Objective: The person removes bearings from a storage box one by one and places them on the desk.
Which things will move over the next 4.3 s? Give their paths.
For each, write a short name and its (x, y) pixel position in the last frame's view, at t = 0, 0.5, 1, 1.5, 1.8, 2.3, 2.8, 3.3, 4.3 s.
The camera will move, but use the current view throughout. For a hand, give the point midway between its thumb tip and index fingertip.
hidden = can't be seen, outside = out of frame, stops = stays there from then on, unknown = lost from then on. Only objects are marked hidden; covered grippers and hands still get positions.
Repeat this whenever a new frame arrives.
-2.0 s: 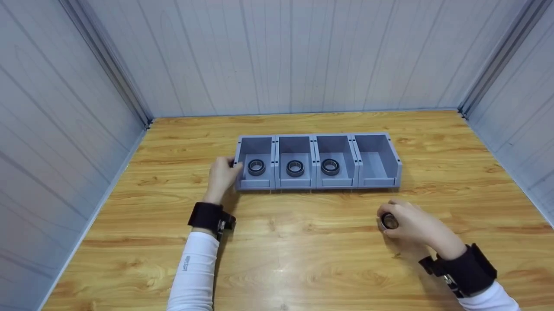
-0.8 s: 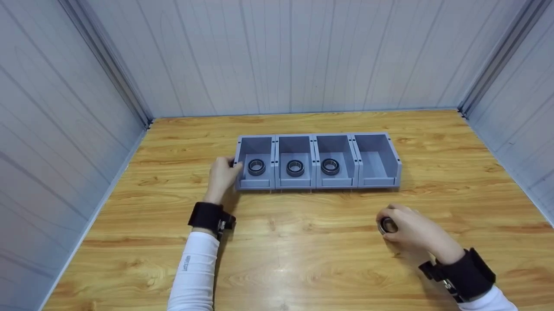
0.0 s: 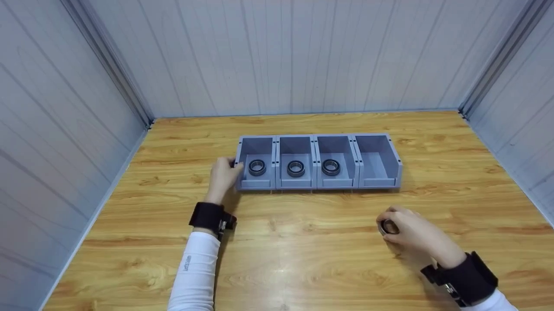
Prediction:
right hand: (377, 227) (377, 227) (377, 227) (377, 220) (377, 214) (370, 204) (367, 193) (357, 181) (345, 169)

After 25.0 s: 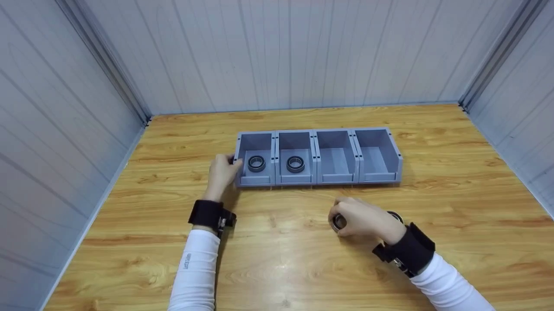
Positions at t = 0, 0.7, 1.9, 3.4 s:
right hand: (332, 227) (332, 226) (332, 227) (350, 185)

